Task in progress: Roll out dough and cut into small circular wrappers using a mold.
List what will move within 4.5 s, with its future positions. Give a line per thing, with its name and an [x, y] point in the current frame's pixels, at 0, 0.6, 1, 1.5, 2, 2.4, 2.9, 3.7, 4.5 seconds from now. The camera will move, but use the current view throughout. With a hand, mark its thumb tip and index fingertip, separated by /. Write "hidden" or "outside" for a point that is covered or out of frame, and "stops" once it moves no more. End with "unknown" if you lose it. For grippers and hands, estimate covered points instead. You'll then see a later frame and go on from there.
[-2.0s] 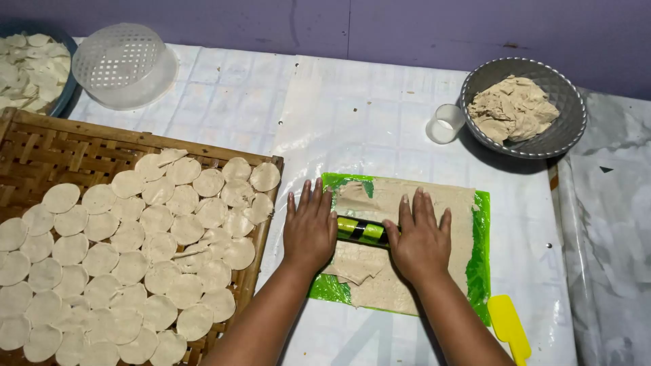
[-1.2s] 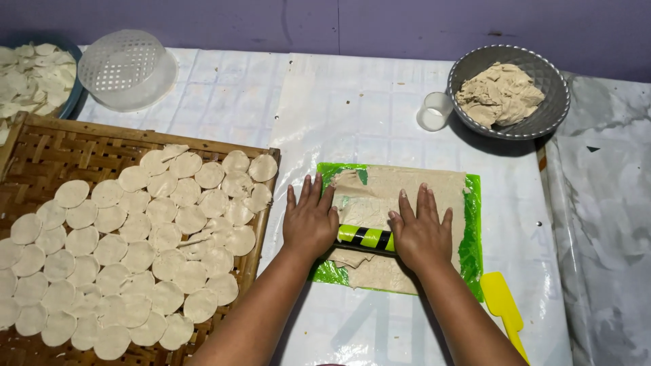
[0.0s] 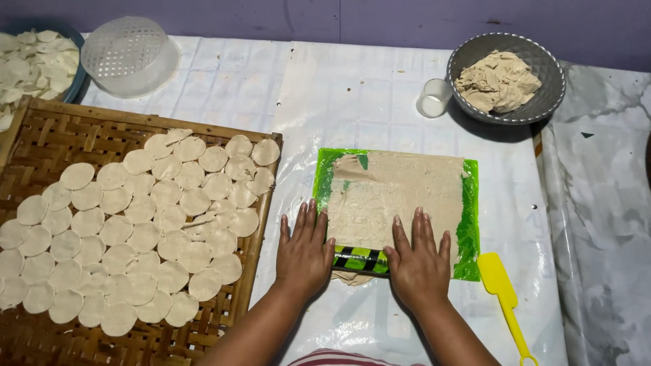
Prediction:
green and black striped rolling pin: [361, 260] [359, 285] [358, 230] [358, 216] [359, 225] [358, 189] [357, 182] [360, 212] [354, 181]
left hand: [331, 238]/[321, 210] [296, 289]/[316, 260] [331, 223]/[322, 193] [340, 168]/[343, 143] [339, 179]/[348, 171] [331, 166]/[327, 152] [327, 157]/[322, 139] [321, 200]/[314, 178] [327, 145]/[317, 125]
right hand: [388, 246]/[396, 217] [398, 307]/[397, 273] [379, 236]/[400, 204] [369, 231]/[376, 201] [376, 241]/[377, 212] [376, 206]/[375, 177] [377, 200]/[377, 171] [367, 227]/[379, 196] [375, 152]/[383, 134]

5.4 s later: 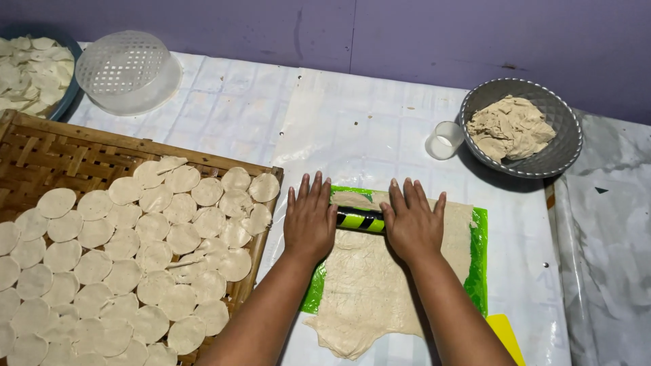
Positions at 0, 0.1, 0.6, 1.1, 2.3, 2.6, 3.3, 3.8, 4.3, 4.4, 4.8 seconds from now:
green and black striped rolling pin: [361, 221] [363, 211] [371, 183] [365, 172] [370, 218] [370, 240] [370, 208] [369, 209] [373, 222] [374, 217] [370, 192]
left hand: [334, 205]/[326, 178] [336, 190]/[329, 166] [336, 153]/[328, 130] [325, 144]/[310, 114] [343, 172]/[330, 148] [340, 219]/[333, 190] [343, 164]/[331, 143] [343, 173]/[332, 150] [337, 226]/[328, 196] [341, 226]/[330, 195] [350, 173]/[338, 154]
right hand: [385, 203]/[395, 181] [386, 190]/[394, 168] [396, 147]/[402, 150] [394, 196]/[401, 177] [394, 176]/[410, 154] [390, 235]/[404, 209] [390, 178]/[400, 158] [388, 189]/[399, 165] [396, 238]/[407, 209] [385, 242]/[404, 211] [387, 183]/[403, 163]

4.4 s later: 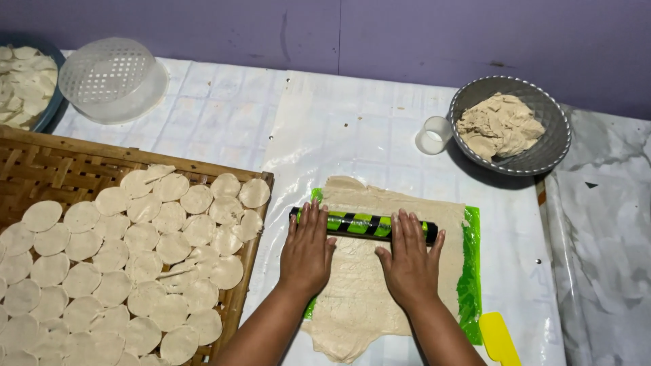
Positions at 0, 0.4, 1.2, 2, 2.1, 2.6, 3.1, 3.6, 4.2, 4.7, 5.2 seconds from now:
green and black striped rolling pin: [363, 226] [359, 201] [355, 227] [369, 318] [371, 331] [476, 295] [536, 233] [536, 247] stops
yellow plastic spatula: [500, 343] [500, 343] [500, 343] [500, 343] [500, 343] [500, 343] [500, 343] [487, 338] [378, 315] [372, 315] [449, 295]
left hand: [332, 235]/[320, 205] [338, 182]/[327, 163] [294, 185]/[279, 153] [327, 301]/[319, 266] [324, 327]/[317, 290] [297, 312]/[285, 277] [298, 304]/[289, 275] [293, 303]/[287, 276] stops
right hand: [376, 250]/[394, 218] [376, 191]/[392, 170] [389, 254]/[391, 225] [381, 330]/[391, 289] [386, 347]/[390, 308] [476, 346]/[505, 320] [515, 262]/[558, 243] outside/[515, 365] [371, 345]/[371, 335] [359, 344]/[360, 337] [440, 320]/[435, 315]

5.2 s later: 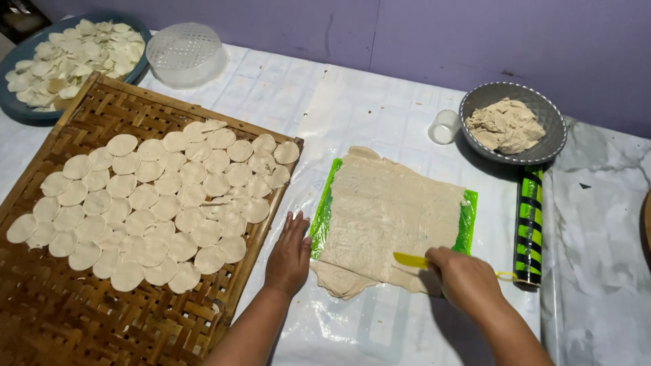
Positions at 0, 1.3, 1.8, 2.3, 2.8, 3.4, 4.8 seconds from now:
yellow plastic spatula: [448, 268] [478, 186] [481, 186] [397, 159] [386, 195] [372, 232] [395, 222]
beige dough trimming: hidden [376, 159] [376, 159] [359, 155] [349, 203] [333, 202] [333, 202]
beige dough trimming: [342, 282] [342, 282] [342, 282] [342, 282] [342, 282] [342, 282] [349, 224]
right hand: [433, 269]/[430, 265] [466, 184]/[462, 182] [457, 178]/[468, 179] [375, 155]/[386, 156] [368, 199]/[374, 198] [361, 233]/[357, 220] [365, 222]/[374, 221]

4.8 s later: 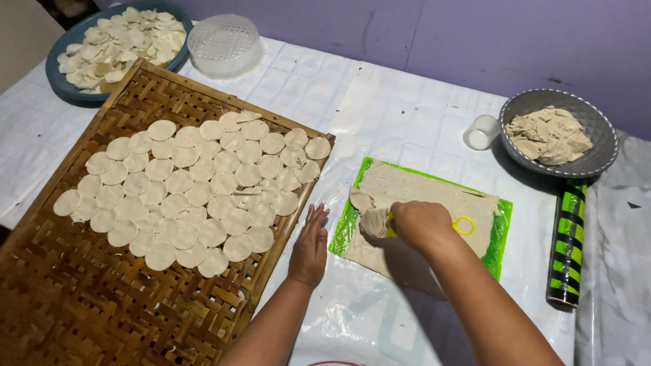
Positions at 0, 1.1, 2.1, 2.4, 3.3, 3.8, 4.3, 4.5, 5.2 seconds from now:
green and black striped rolling pin: [568, 242] [568, 242] [568, 242] [566, 239] [369, 216] [367, 216] [375, 193] [372, 195] [372, 217]
yellow plastic spatula: [423, 225] [376, 226] [516, 321] stops
beige dough trimming: [374, 223] [352, 205] [360, 205] [360, 205] hidden hidden hidden hidden hidden
left hand: [323, 226]/[328, 210] [324, 227]/[327, 211] [322, 226]/[326, 210] [322, 226]/[325, 210] [338, 185]/[343, 165] [344, 190]/[341, 172] [359, 150]/[353, 131] [357, 154]/[349, 135] [352, 167]/[340, 145]
right hand: [391, 222]/[400, 222] [366, 226]/[362, 201] [522, 298]/[543, 286] [542, 261]/[581, 251] [398, 240]/[394, 211] [384, 229]/[404, 208] [402, 174]/[412, 159] [398, 177]/[409, 160] [402, 194]/[418, 179]

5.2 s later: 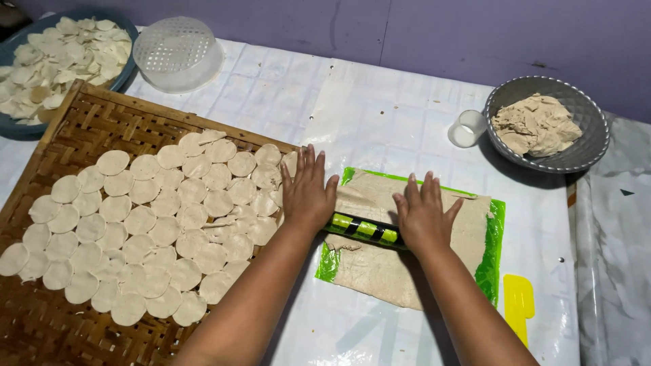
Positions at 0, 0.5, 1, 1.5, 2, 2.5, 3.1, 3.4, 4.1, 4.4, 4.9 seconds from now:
green and black striped rolling pin: [364, 230] [355, 243] [359, 256] [352, 277] [349, 291] [367, 212] [375, 177] [373, 176] [377, 198] [374, 182] [382, 158]
left hand: [337, 175]/[321, 151] [328, 213]/[323, 185] [330, 204]/[321, 174] [323, 252]/[313, 219] [308, 293]/[312, 262] [340, 207]/[333, 179] [346, 140]/[342, 117] [352, 129]/[341, 109] [346, 202]/[338, 175] [352, 164]/[345, 144] [353, 126]/[346, 106]
right hand: [394, 198]/[408, 178] [382, 231]/[393, 207] [390, 226]/[402, 201] [375, 281]/[385, 247] [400, 315]/[387, 283] [385, 228]/[402, 198] [401, 146]/[415, 129] [382, 196]/[397, 168] [390, 220]/[401, 194] [397, 172]/[409, 154] [400, 131]/[413, 136]

